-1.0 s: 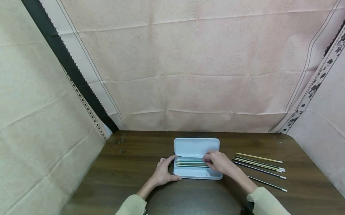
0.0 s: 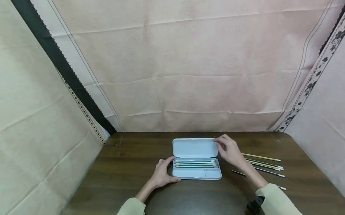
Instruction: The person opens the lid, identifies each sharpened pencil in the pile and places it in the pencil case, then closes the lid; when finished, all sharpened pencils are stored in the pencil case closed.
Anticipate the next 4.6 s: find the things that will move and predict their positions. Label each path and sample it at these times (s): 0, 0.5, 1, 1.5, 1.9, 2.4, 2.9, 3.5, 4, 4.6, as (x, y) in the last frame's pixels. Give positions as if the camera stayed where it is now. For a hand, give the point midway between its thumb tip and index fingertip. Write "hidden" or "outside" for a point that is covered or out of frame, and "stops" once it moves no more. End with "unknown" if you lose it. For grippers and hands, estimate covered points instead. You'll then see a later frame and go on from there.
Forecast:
light blue pencil case: (196, 159) (196, 159) (196, 160) (196, 162) (196, 164) (197, 166) stops
left hand: (177, 167) (177, 168) (177, 168) (177, 168) (177, 167) (176, 167) (176, 167) (170, 160) (178, 162) (179, 169)
right hand: (214, 143) (217, 139) (216, 141) (215, 146) (215, 149) (215, 155) (215, 159) (215, 162) (215, 164) (214, 169)

